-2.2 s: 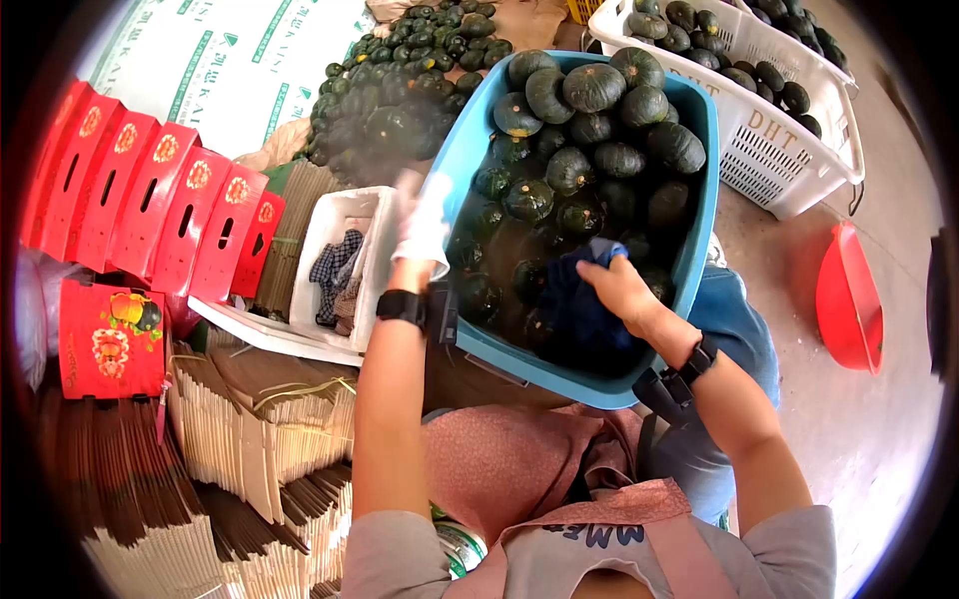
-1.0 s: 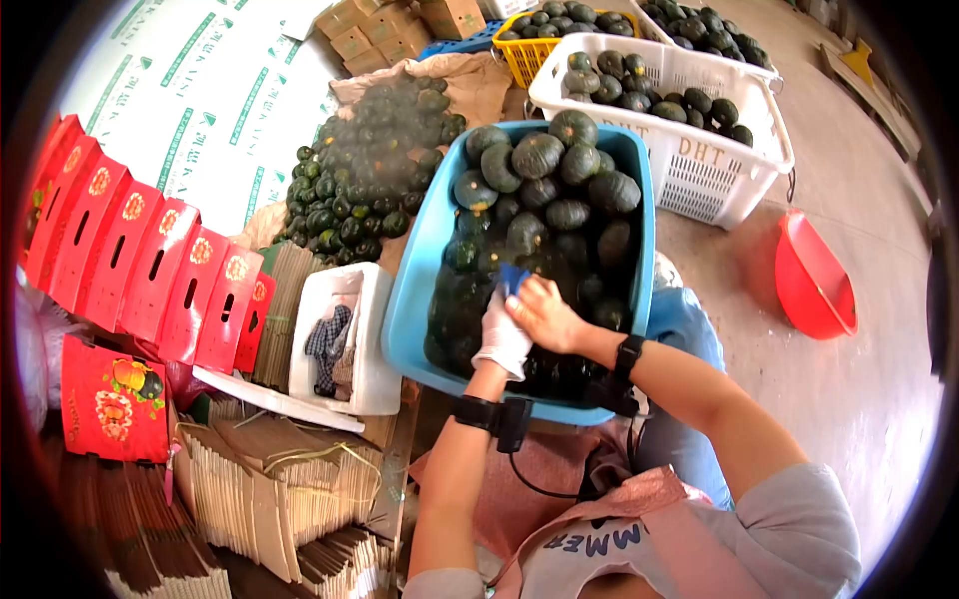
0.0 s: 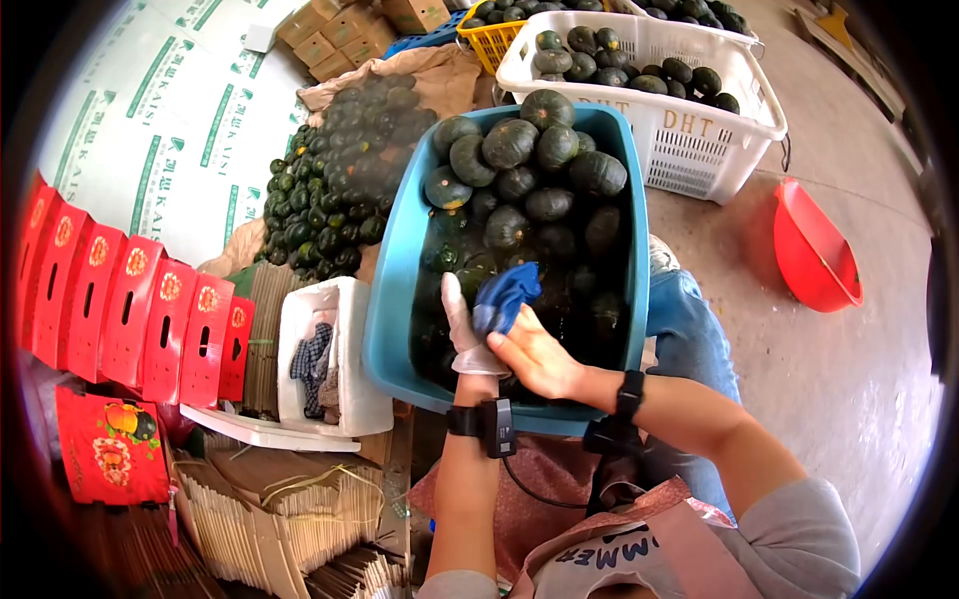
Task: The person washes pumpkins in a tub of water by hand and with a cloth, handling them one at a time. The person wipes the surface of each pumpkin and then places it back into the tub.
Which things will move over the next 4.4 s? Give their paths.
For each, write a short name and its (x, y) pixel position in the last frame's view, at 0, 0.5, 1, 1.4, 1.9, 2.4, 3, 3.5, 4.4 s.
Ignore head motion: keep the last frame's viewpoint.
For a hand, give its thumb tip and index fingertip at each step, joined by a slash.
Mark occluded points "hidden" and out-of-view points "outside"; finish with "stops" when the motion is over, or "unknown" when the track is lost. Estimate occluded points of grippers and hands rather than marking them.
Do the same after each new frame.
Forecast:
blue cloth: (505, 298) (523, 284) (528, 292) (510, 281) (504, 305) (527, 341) (557, 322) (531, 271) (514, 283)
dark green pumpkin: (479, 297) (507, 313) (493, 317) (499, 317) (495, 327) (409, 294) hidden hidden hidden
green pumpkin with yellow spot: hidden hidden hidden hidden hidden hidden hidden (528, 336) (513, 316)
left hand: (451, 277)/(478, 265) (494, 289)/(494, 279) (452, 295)/(480, 283) (487, 299)/(495, 293) (460, 311)/(491, 288) (371, 293)/(406, 284) (537, 259)/(516, 246) (497, 302)/(518, 294) (501, 296)/(493, 283)
right hand: (498, 330)/(484, 304) (514, 279)/(508, 285) (505, 301)/(509, 309) (491, 291)/(496, 294) (487, 334)/(494, 319) (527, 327)/(528, 319) (554, 298)/(557, 292) (516, 271)/(511, 281) (520, 261)/(494, 282)

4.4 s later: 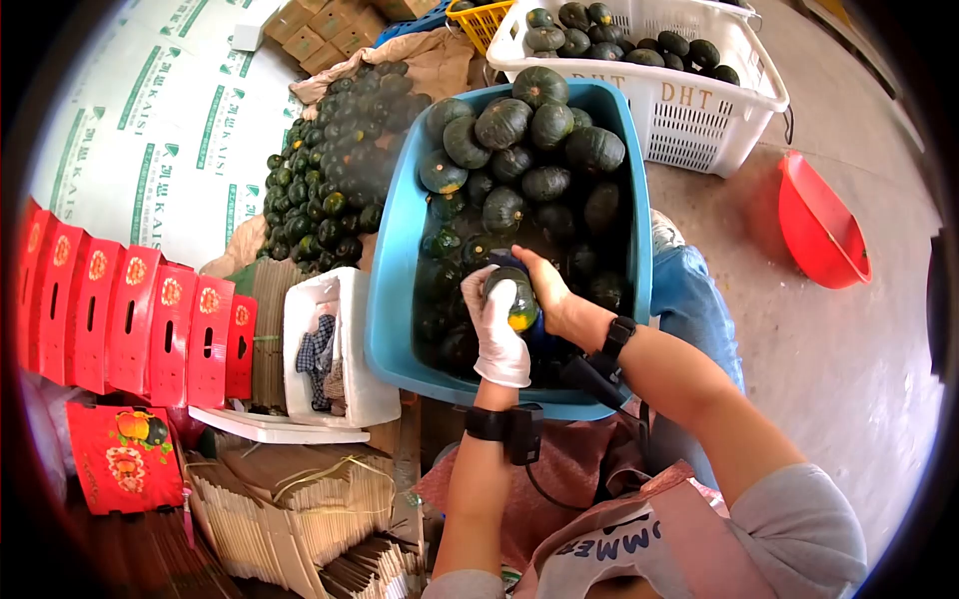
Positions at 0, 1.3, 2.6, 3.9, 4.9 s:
blue cloth: (512, 265) (548, 331) (564, 313) (560, 291) (522, 274)
green pumpkin with yellow spot: (511, 299) (509, 303) (536, 309) hidden hidden
left hand: (498, 279)/(490, 266) (522, 295)/(493, 271) (557, 319)/(526, 284) (507, 267)/(475, 251) (484, 276)/(502, 269)
right hand: (517, 242)/(492, 265) (518, 250)/(496, 273) (539, 266)/(519, 282) (557, 261)/(561, 257) (510, 288)/(505, 274)

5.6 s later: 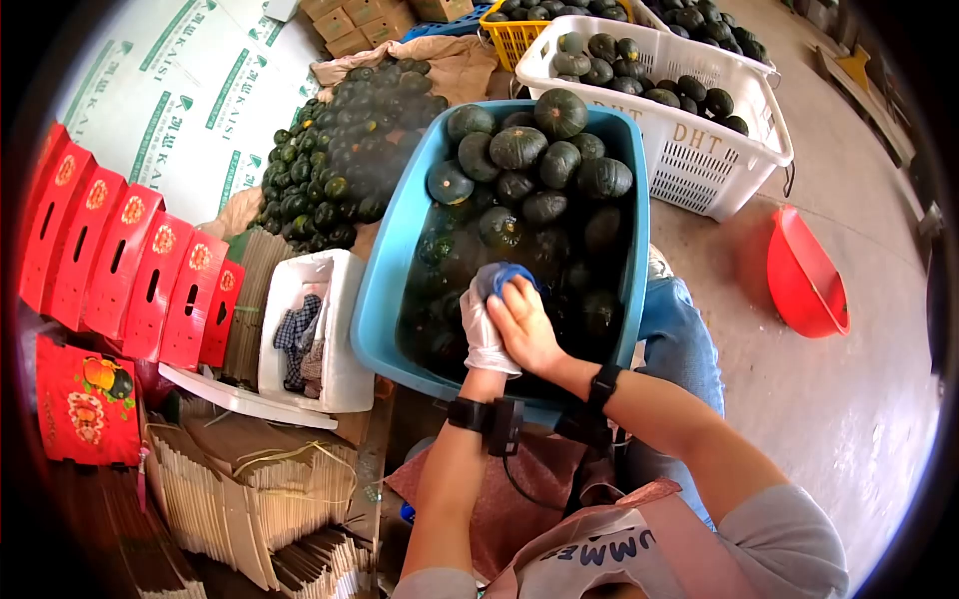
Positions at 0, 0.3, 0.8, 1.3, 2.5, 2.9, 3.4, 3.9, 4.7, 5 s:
blue cloth: (506, 279) (505, 268) (536, 323) (518, 280) (523, 336) (535, 313) (538, 263) (517, 274) (527, 268) (493, 275)
dark green pumpkin: (491, 307) (500, 307) (511, 279) (483, 304) (413, 214) hidden hidden hidden hidden hidden
dark green pumpkin: hidden hidden hidden hidden hidden hidden (492, 282) (473, 287) stops
left hand: (474, 273)/(491, 274) (471, 286)/(481, 268) (469, 265)/(483, 249) (449, 274)/(478, 269) (459, 268)/(441, 245) (471, 318)/(466, 288) (453, 259)/(483, 242) (438, 263)/(461, 244) (428, 272)/(455, 245) (446, 260)/(476, 254)
right hand: (493, 302)/(493, 288) (515, 251)/(489, 270) (541, 241)/(515, 252) (496, 320)/(508, 291) (509, 316)/(511, 321) (546, 263)/(538, 266) (506, 279)/(499, 256) (487, 325)/(494, 267) (539, 238)/(499, 232) (481, 319)/(481, 294)

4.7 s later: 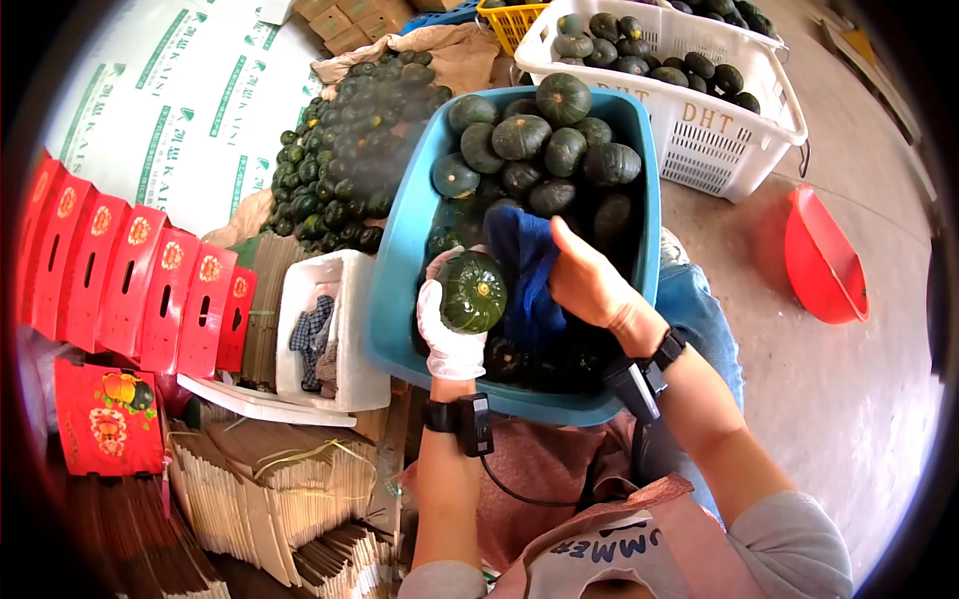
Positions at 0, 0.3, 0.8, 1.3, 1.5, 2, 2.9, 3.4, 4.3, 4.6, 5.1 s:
blue cloth: (526, 270) (495, 275) (536, 308) (544, 298) (527, 283) (561, 348) (551, 307) (592, 260) (559, 308) (568, 281) (524, 294)
dark green pumpkin: (470, 292) (476, 294) (500, 290) (502, 292) (495, 290) (522, 312) hidden hidden hidden hidden hidden
large dark green pumpkin: hidden hidden hidden hidden hidden hidden hidden (494, 285) (514, 256) (519, 260) (476, 264)
left hand: (427, 277)/(455, 247) (447, 262)/(478, 253) (516, 271)/(500, 254) (463, 273)/(490, 250) (465, 263)/(485, 260) (558, 318)/(500, 258) (509, 306)/(482, 295) (507, 292)/(471, 250) (477, 261)/(479, 243) (501, 257)/(491, 242) (427, 253)/(477, 231)
right hand: (537, 239)/(497, 233) (483, 322)/(484, 294) (524, 242)/(501, 266) (525, 236)/(528, 266) (500, 290)/(508, 289) (509, 247)/(503, 273) (536, 298)/(542, 283) (563, 242)/(573, 219) (569, 214)/(519, 229) (559, 223)/(539, 234) (514, 344)/(507, 298)

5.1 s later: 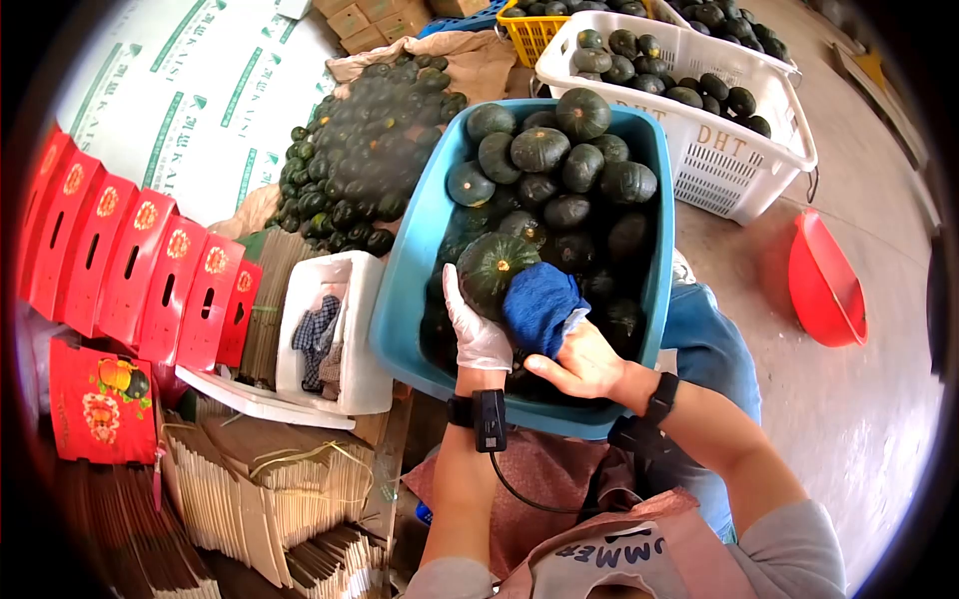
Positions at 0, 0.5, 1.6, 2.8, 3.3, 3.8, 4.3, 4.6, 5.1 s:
blue cloth: (542, 307) (569, 310) (595, 292) (571, 296) (579, 343) (572, 305) (545, 272) (540, 288) (497, 310)
large dark green pumpkin: (496, 274) (547, 305) (542, 318) (538, 261) (538, 276) hidden hidden hidden hidden
dark green pumpkin: hidden hidden hidden hidden hidden hidden (439, 297) (433, 297) (489, 316)
left hand: (448, 260)/(498, 242) (546, 293)/(538, 260) (516, 292)/(531, 279) (509, 235)/(528, 226) (556, 275)/(523, 248) (447, 281)/(433, 280) (446, 305)/(437, 273) (416, 303)/(421, 274) (459, 282)/(485, 282)
right hand: (532, 356)/(525, 310) (557, 237)/(543, 258) (581, 228)/(584, 239) (568, 222)/(543, 242) (563, 261)/(545, 286) (562, 262)/(577, 248) (524, 307)/(529, 281) (513, 325)/(515, 306) (487, 329)/(516, 357)

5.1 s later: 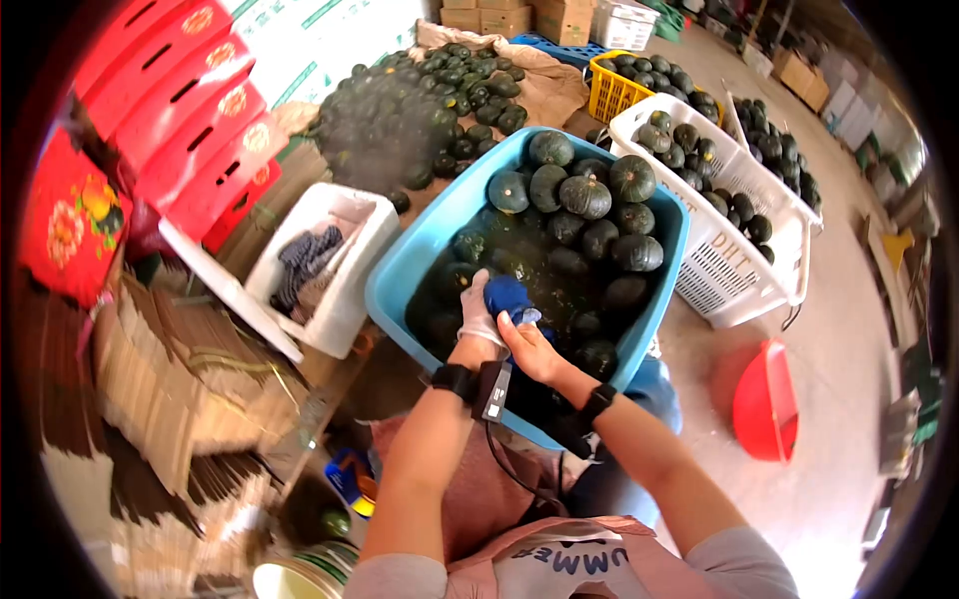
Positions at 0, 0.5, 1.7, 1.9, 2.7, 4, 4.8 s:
blue cloth: (511, 301) (558, 338) (535, 319) (558, 325) (550, 369) (555, 331) (576, 334)
dark green pumpkin: (493, 305) (537, 309) (520, 309) (540, 311) (542, 319) hidden hidden
small green pumpkin: hidden hidden hidden hidden hidden (513, 218) (516, 273)
left hand: (481, 265)/(503, 275) (519, 274)/(526, 275) (531, 288)/(534, 283) (545, 299)/(540, 274) (561, 328)/(548, 282) (515, 189)/(513, 202) (510, 269)/(517, 257)
right hand: (498, 313)/(507, 349) (568, 272)/(524, 281) (546, 266)/(528, 284) (565, 256)/(530, 272) (561, 298)/(529, 307) (543, 339)/(545, 324) (561, 331)/(564, 315)

